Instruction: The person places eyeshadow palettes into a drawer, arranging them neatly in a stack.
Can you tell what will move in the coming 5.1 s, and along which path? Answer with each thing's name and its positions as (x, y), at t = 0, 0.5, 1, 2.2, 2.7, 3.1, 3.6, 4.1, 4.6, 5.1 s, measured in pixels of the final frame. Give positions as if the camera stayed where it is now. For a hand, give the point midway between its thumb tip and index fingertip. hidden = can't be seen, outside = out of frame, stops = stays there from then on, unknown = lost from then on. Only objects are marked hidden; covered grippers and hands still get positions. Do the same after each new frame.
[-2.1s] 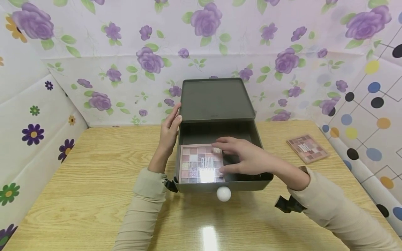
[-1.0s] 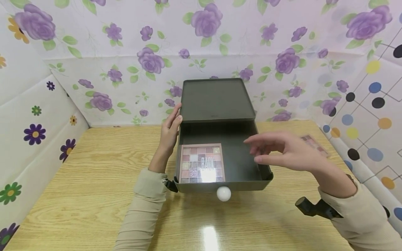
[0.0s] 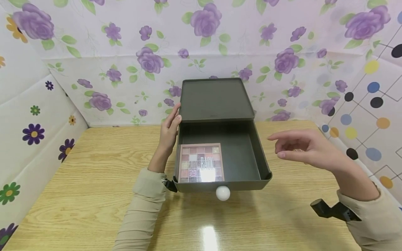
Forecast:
right hand: (270, 147) (276, 143) (280, 140) (293, 140) (300, 144) (302, 149) (302, 153) (302, 152) (303, 146) (303, 145)

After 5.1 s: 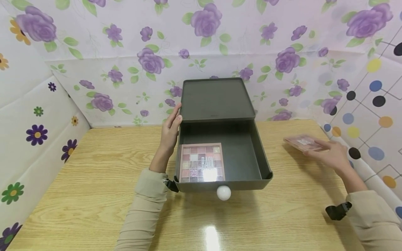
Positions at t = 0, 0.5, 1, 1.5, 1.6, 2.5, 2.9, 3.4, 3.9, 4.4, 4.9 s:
pink eyeshadow palette with brown and rose shades: (307, 144) (307, 139) (306, 133) (305, 131) (303, 130) (290, 130) (277, 134) (260, 139) (243, 145) (227, 149) (215, 156)
right hand: (305, 144) (308, 141) (310, 137) (308, 136) (308, 135) (298, 139) (286, 143) (269, 147) (253, 152) (236, 154) (224, 160)

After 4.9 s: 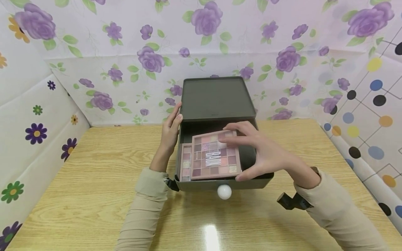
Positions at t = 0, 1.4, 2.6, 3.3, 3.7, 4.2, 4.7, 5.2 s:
pink eyeshadow palette with brown and rose shades: (215, 155) (203, 162) (204, 161) (204, 161) (204, 161) (204, 158) (205, 150) (204, 142)
dark green drawer with white knob: (222, 158) (222, 158) (222, 158) (223, 157) (223, 157) (223, 154) (222, 148) (221, 143)
right hand: (224, 159) (213, 162) (223, 193) (221, 192) (220, 191) (220, 186) (220, 178) (218, 167)

